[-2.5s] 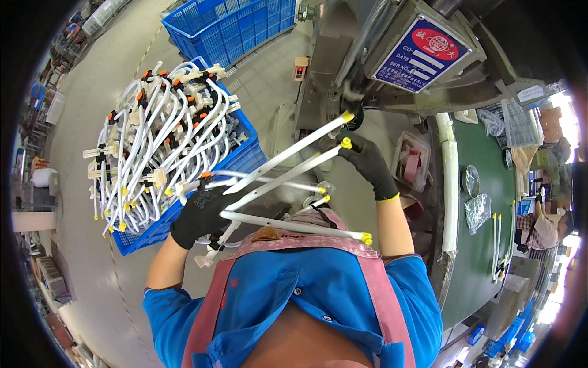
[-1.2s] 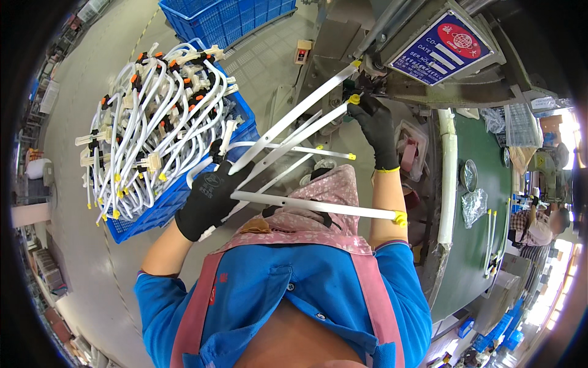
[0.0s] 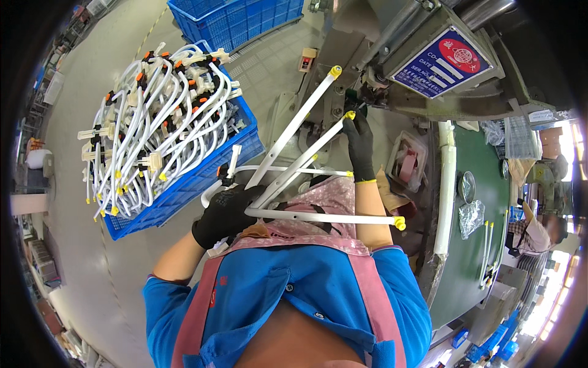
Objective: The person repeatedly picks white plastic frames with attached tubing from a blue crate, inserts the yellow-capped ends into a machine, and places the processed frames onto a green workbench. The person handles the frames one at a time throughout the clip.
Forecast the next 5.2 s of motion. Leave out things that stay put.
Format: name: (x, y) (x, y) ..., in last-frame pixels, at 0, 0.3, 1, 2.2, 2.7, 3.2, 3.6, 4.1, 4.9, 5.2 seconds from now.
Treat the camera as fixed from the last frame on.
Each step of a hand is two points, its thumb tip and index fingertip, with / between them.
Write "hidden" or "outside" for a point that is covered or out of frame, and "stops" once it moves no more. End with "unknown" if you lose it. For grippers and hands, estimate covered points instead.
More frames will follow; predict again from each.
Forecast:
bundle of white U-shaped tube frames with yellow caps: (276, 187) (273, 179) (265, 172) (252, 172) (249, 176) (252, 170) (243, 174) (229, 185) (269, 308) (264, 279)
left hand: (259, 219)/(261, 188) (258, 216)/(260, 188) (230, 196)/(237, 164) (219, 203)/(224, 173) (222, 207)/(226, 180) (226, 207)/(232, 170) (220, 201)/(216, 162) (218, 215)/(199, 177) outside/(182, 362) (195, 302)/(190, 297)
right hand: (347, 122)/(347, 114) (368, 191)/(369, 171) (381, 143)/(380, 132) (348, 110)/(349, 106) (342, 116)/(346, 106) (347, 150)/(350, 143) (336, 179)/(335, 173) (307, 194)/(301, 190) (268, 209)/(247, 211) (302, 205)/(281, 200)

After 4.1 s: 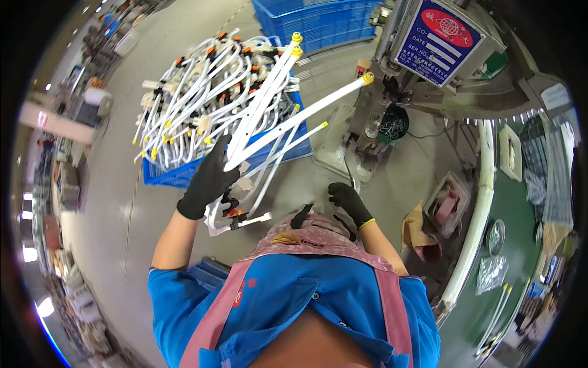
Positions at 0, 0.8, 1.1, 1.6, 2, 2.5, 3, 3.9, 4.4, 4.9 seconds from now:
bundle of white U-shaped tube frames with yellow caps: (255, 152) (246, 275) (259, 254) (304, 203) (296, 184) (295, 193) (315, 164) (314, 169) (311, 165) (305, 162)
left hand: (236, 173)/(232, 137) (164, 313)/(137, 269) (189, 253)/(187, 248) (285, 241)/(275, 203) (283, 230)/(280, 208) (248, 210)/(259, 189) (256, 180)/(269, 151) (259, 182)/(272, 160) (256, 185)/(275, 156) (257, 189)/(271, 157)
right hand: (332, 195)/(328, 190) (287, 191)/(269, 189) (315, 189)/(297, 179) (273, 229)/(266, 225) (275, 233)/(266, 224) (371, 159)/(373, 153) (386, 118)/(390, 116) (387, 126)/(392, 119) (390, 119)/(392, 120) (376, 114)/(380, 117)

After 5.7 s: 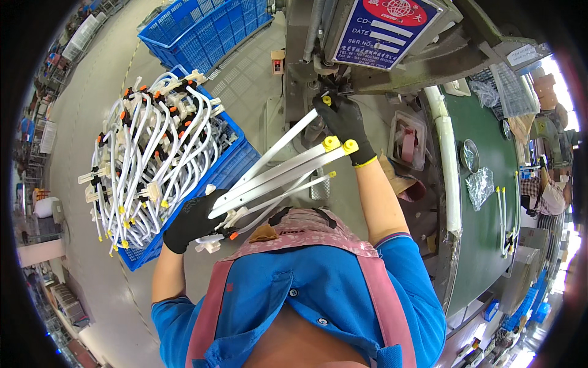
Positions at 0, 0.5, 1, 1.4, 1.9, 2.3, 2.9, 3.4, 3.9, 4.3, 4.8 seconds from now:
bundle of white U-shaped tube frames with yellow caps: (262, 182) (258, 190) (271, 192) (268, 190) (271, 190) (262, 180) (262, 160) (260, 174) (267, 171) (262, 170) (259, 166)
left hand: (223, 220)/(224, 192) (217, 224)/(219, 197) (239, 233)/(237, 202) (239, 228)/(237, 197) (239, 231)/(238, 201) (226, 218)/(227, 186) (225, 191)/(228, 162) (235, 197)/(235, 168) (240, 211)/(254, 175) (236, 201)/(253, 174) (229, 205)/(244, 175)
right hand: (319, 104)/(320, 100) (311, 108)/(308, 105) (312, 109)/(312, 109) (354, 147)/(344, 137) (332, 161)/(330, 145) (332, 136)/(328, 121) (328, 110)/(329, 98) (323, 115)/(324, 103) (332, 118)/(332, 106) (334, 109)/(335, 100) (325, 104)/(326, 93)

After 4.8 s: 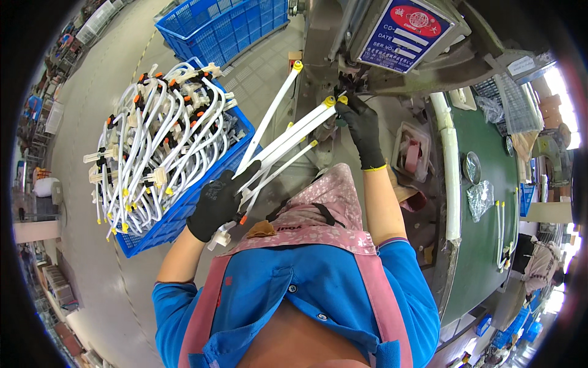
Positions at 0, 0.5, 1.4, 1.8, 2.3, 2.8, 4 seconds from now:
bundle of white U-shaped tube frames with yellow caps: (271, 158) (273, 173) (272, 181) (272, 249) (459, 257) (543, 246) (543, 215)
left hand: (238, 195)/(256, 165) (243, 201)/(259, 170) (246, 210)/(248, 180) (245, 262)/(249, 246) (390, 234)/(411, 221) (455, 192)/(459, 171) (487, 176)/(488, 165)
right hand: (340, 105)/(341, 95) (334, 112)/(335, 103) (304, 181)/(302, 166) (257, 250)/(242, 237) (388, 250)/(388, 223) (496, 274)/(503, 263) (512, 254)/(510, 252)

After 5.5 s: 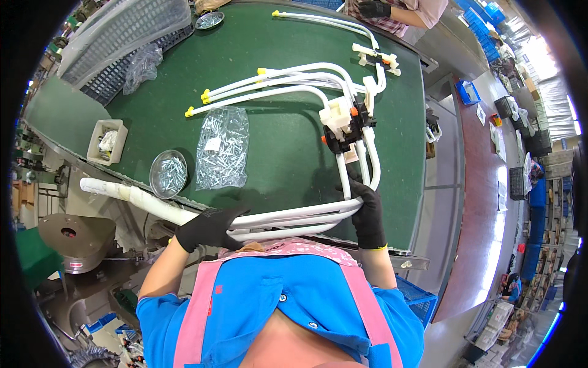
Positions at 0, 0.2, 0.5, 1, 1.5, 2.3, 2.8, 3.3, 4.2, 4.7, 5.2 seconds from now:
bundle of white U-shaped tube frames with yellow caps: (312, 152) (297, 128) (299, 61) (328, 13) (318, 28) (165, 247) stops
left hand: (244, 248)/(250, 204) (243, 242)/(248, 218) (237, 219)/(242, 196) (246, 82)/(252, 69) (261, 86)/(256, 63) (239, 291)/(233, 284) (214, 346)/(205, 346) (192, 362)/(187, 360) outside outside outside
right hand: (357, 186)/(352, 167) (361, 178)/(358, 152) (373, 151)/(375, 113) (363, 66)/(369, 50) (354, 84)/(362, 80) (220, 243)/(214, 234) (197, 335)/(194, 330) (175, 355)/(173, 350) outside outside unknown

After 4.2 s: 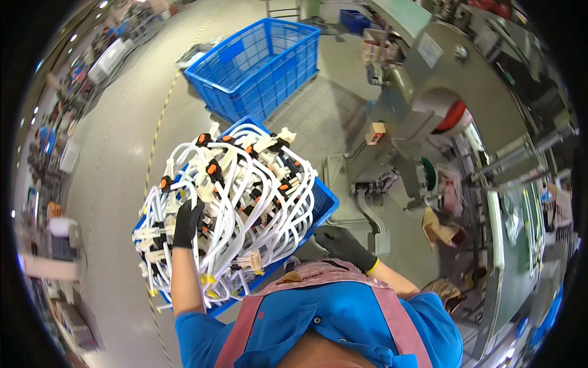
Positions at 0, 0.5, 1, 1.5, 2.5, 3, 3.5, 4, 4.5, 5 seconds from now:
white U-shaped tube frame with black and orange joint: (221, 216) (226, 208) (239, 127) (235, 191) (484, 243) (459, 259) (461, 287) (441, 313) (451, 293) (476, 277)
white U-shaped tube frame with black and orange joint: hidden (151, 267) (162, 247) (85, 258) outside (468, 361) outside outside (448, 352) (461, 336)
white U-shaped tube frame with black and orange joint: hidden hidden hidden hidden (224, 199) (143, 195) outside (346, 367) (413, 332) (433, 318)
left hand: (202, 204)/(202, 209) (276, 280)/(271, 258) (174, 263)/(170, 265) (160, 260)/(152, 230) (223, 182)/(228, 186) (149, 224)/(157, 231) outside (385, 361)/(379, 350) (426, 326)/(431, 318) (427, 324)/(436, 303)
right hand: (318, 239)/(317, 234) (263, 195)/(243, 205) (360, 279)/(314, 212) (245, 265)/(236, 212) (428, 351)/(433, 268) (454, 336)/(434, 286) (463, 325)/(440, 292) (418, 346)/(413, 326) (447, 312)/(441, 312) (473, 288)/(461, 285)

